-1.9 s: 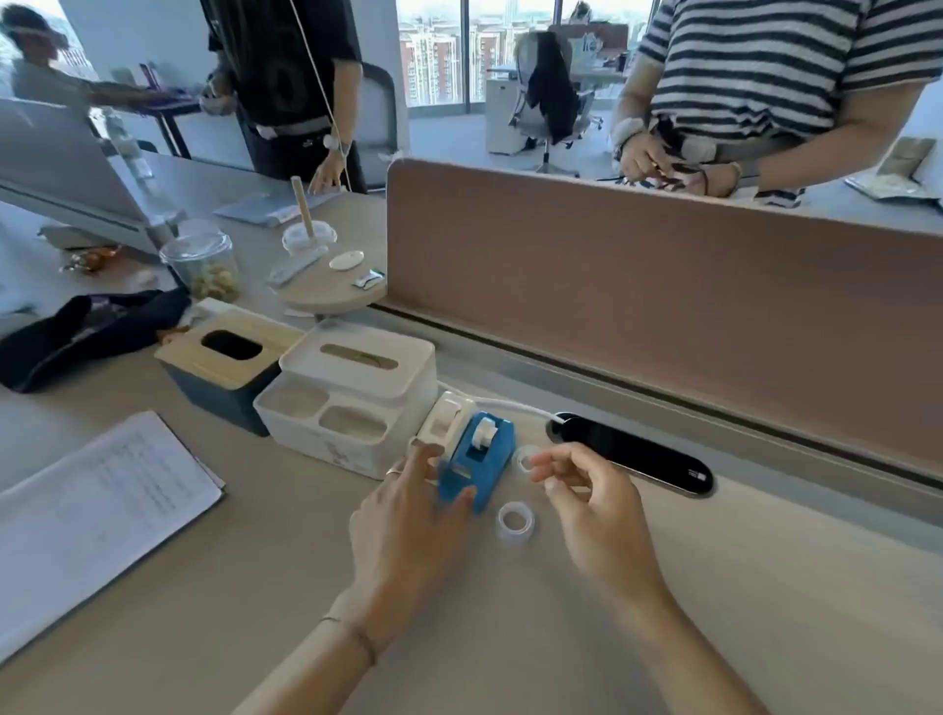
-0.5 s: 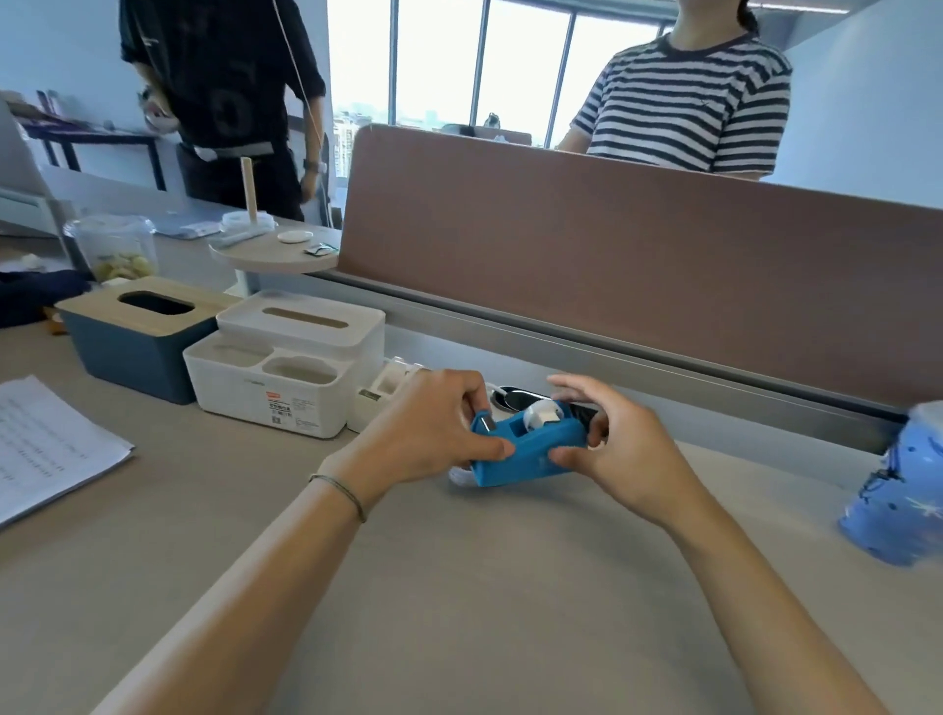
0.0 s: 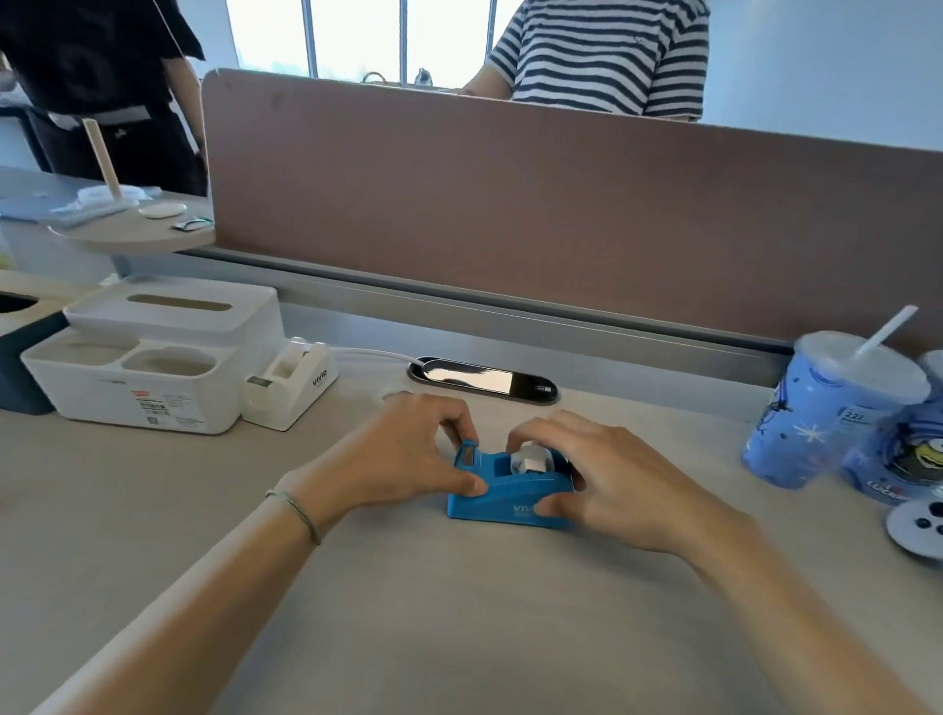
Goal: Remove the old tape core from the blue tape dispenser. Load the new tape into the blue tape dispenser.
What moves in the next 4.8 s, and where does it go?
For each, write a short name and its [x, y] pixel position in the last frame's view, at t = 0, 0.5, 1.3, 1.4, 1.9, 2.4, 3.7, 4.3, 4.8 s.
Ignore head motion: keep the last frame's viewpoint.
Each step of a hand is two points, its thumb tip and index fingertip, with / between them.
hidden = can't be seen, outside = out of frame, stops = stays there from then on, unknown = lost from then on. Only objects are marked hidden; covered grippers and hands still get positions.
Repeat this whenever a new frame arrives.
narrow white empty tape core: [532, 458] [525, 463] [517, 415] [509, 413] [407, 443] hidden hidden hidden [302, 472]
clear tape roll with white center: [372, 446] [372, 446] [372, 446] [372, 446] [374, 445] [375, 445] [435, 434] [453, 435] [501, 424]
small white plastic spindle: [533, 466] [527, 467] [525, 419] [518, 417] [470, 410] [448, 423] [445, 439] [454, 436] [506, 424]
left hand: [487, 482]/[477, 445] [487, 485]/[476, 446] [503, 420]/[508, 401] [495, 424]/[495, 408] [422, 453]/[405, 435] [370, 462]/[347, 431] [428, 443]/[433, 442] [424, 421]/[439, 469] [477, 395]/[478, 457]
right hand: [532, 500]/[506, 444] [533, 452]/[498, 444] [533, 397]/[511, 380] [520, 395]/[502, 384] [465, 407]/[459, 404] [442, 411]/[441, 433] [405, 460]/[402, 411] [432, 449]/[428, 422] [490, 440]/[492, 410]

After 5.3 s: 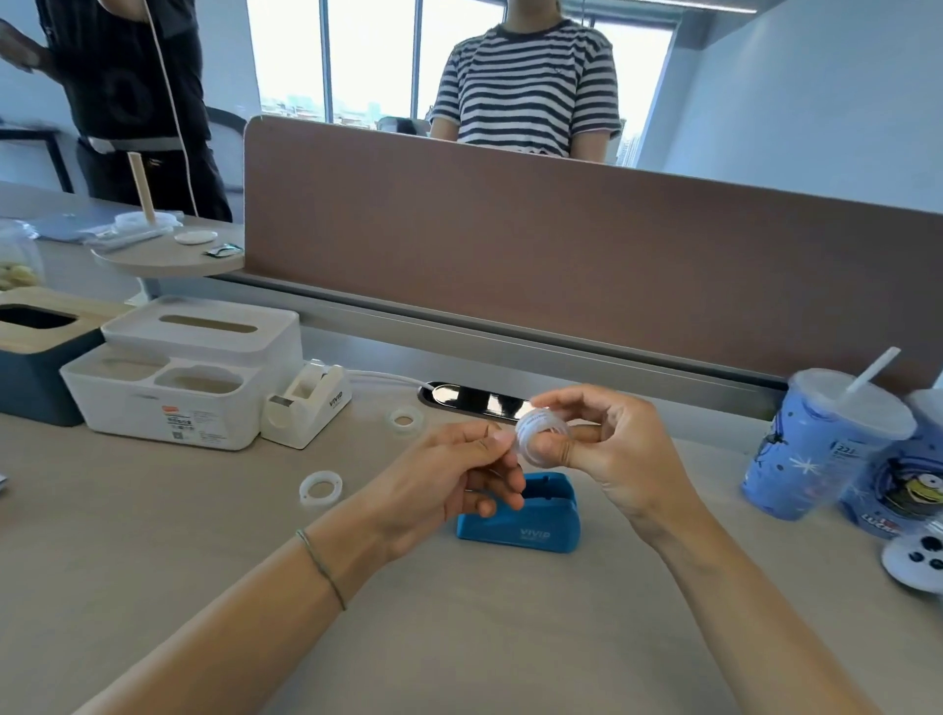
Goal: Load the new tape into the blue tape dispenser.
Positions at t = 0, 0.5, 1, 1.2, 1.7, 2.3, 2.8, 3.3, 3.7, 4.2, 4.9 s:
clear tape roll with white center: [541, 436] [533, 445] [521, 433] [517, 441] [540, 439] [545, 469] [544, 485] [538, 485] [542, 483] [547, 482] [554, 480]
small white plastic spindle: [545, 439] hidden hidden hidden hidden [545, 478] [542, 486] [539, 494] hidden hidden [552, 489]
left hand: [508, 434]/[515, 467] [539, 474]/[529, 416] [516, 444]/[516, 424] [516, 450]/[514, 437] [526, 416]/[516, 470] [503, 449]/[489, 477] [507, 465]/[502, 487] [502, 462]/[499, 483] [476, 444]/[468, 470] [466, 473]/[459, 492] [496, 519]/[490, 474]
right hand: [531, 440]/[532, 406] [530, 426]/[521, 433] [544, 405]/[530, 422] [514, 452]/[510, 422] [536, 450]/[535, 421] [542, 480]/[532, 447] [535, 483]/[526, 465] [551, 476]/[539, 464] [525, 481]/[499, 463] [511, 483]/[466, 464] [555, 544]/[547, 481]

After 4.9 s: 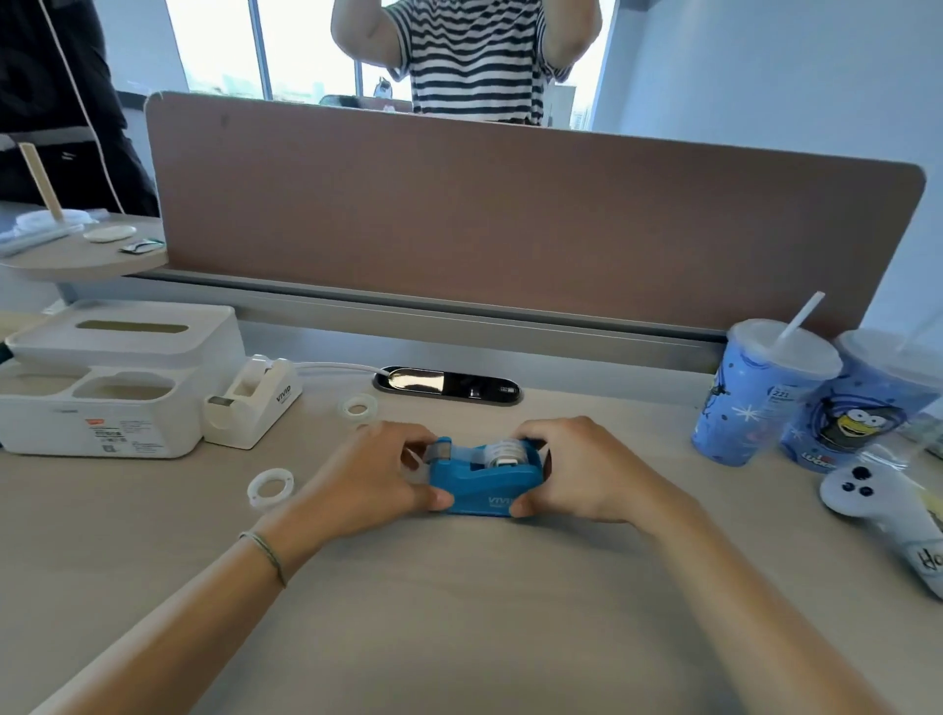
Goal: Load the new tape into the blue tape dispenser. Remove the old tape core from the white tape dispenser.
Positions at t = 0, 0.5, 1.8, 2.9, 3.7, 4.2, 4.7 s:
blue tape dispenser: [485, 479] [608, 419] stops
white tape dispenser: [252, 402] [252, 402] [260, 385] [311, 415] [469, 527] stops
wide white empty tape core: hidden hidden hidden [286, 385] [404, 451] [484, 496] [458, 463]
clear tape roll with white center: [505, 453] [625, 393] stops
small white plastic spindle: [507, 461] [624, 400] hidden hidden hidden hidden hidden
small white plastic spindle: hidden hidden hidden hidden hidden [496, 504] [472, 465]
left hand: [453, 498]/[446, 453] [577, 426]/[565, 405] [259, 408]/[243, 387] [281, 433]/[240, 407] [440, 538]/[394, 507] [456, 536]/[416, 501] [453, 455]/[458, 429]
right hand: [512, 515]/[502, 454] [629, 431]/[630, 388] [398, 419]/[375, 406] [396, 429]/[364, 380] [489, 549]/[458, 496] [498, 483]/[466, 479] [480, 442]/[454, 423]

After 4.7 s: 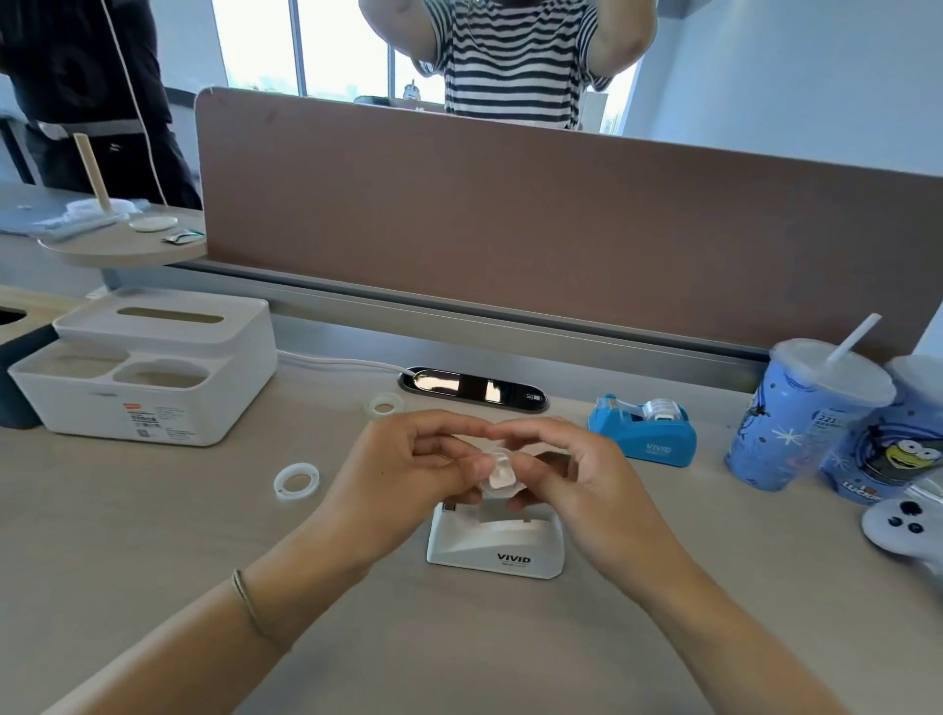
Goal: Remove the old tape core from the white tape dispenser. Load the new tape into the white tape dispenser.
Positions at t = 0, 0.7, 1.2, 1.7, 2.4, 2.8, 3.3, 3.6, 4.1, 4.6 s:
wide white empty tape core: [500, 473] [385, 466] [395, 491] stops
yellowish clear tape roll: [385, 407] [385, 407] [396, 395] [408, 382] [460, 415] [452, 415] [461, 430] [465, 425] [470, 420] [468, 428]
small white plastic spindle: [502, 473] [507, 454] [489, 423] [493, 423] [481, 418] [468, 419] [476, 439] [480, 439] [473, 425] [472, 430]
left hand: [484, 463]/[490, 436] [405, 451]/[429, 442] [406, 425]/[412, 404] [403, 376]/[413, 383] [466, 403]/[484, 414] [451, 408]/[469, 416] [456, 420]/[480, 435] [469, 423]/[482, 433] [467, 424]/[481, 415] [454, 425]/[478, 420]
right hand: [512, 451]/[487, 430] [507, 465]/[496, 430] [486, 421]/[474, 407] [492, 425]/[484, 407] [463, 424]/[475, 421] [453, 435]/[460, 423] [467, 450]/[492, 453] [457, 448]/[478, 446] [457, 440]/[461, 422] [457, 437]/[465, 439]

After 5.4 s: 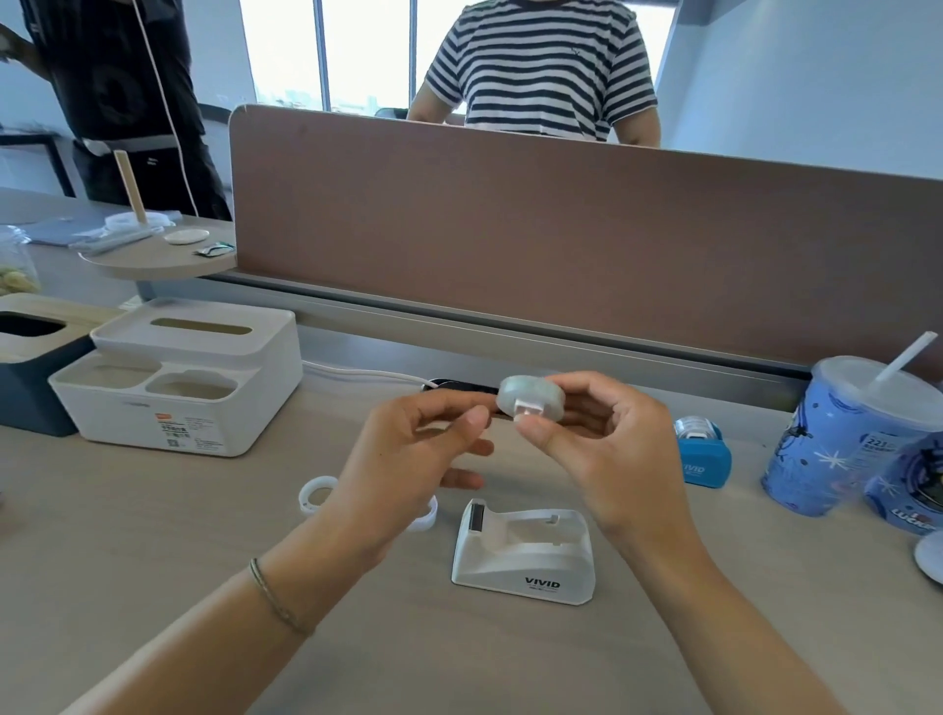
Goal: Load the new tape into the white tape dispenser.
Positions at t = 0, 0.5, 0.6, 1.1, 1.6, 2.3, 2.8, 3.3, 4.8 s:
white tape dispenser: [523, 554] [523, 554] [523, 554] [523, 554] [523, 554] [523, 554] [523, 554] [501, 560] [675, 485]
yellowish clear tape roll: [530, 398] [527, 452] [538, 455] [563, 476] [553, 517] [544, 528] [527, 530] hidden [698, 470]
small white plastic spindle: [529, 410] [526, 460] [536, 462] [563, 479] [553, 526] [549, 537] hidden hidden [703, 474]
left hand: [474, 410]/[494, 409] [507, 426]/[484, 481] [504, 438]/[489, 485] [522, 454]/[512, 502] [515, 490]/[504, 508] [517, 504]/[506, 530] [485, 486]/[476, 518] [457, 510]/[454, 541] [658, 498]/[641, 452]
right hand: [516, 415]/[527, 396] [518, 466]/[516, 449] [530, 470]/[521, 445] [553, 491]/[548, 460] [546, 525]/[540, 501] [560, 522]/[544, 504] [532, 514]/[507, 499] [509, 531]/[469, 518] [709, 515]/[719, 461]

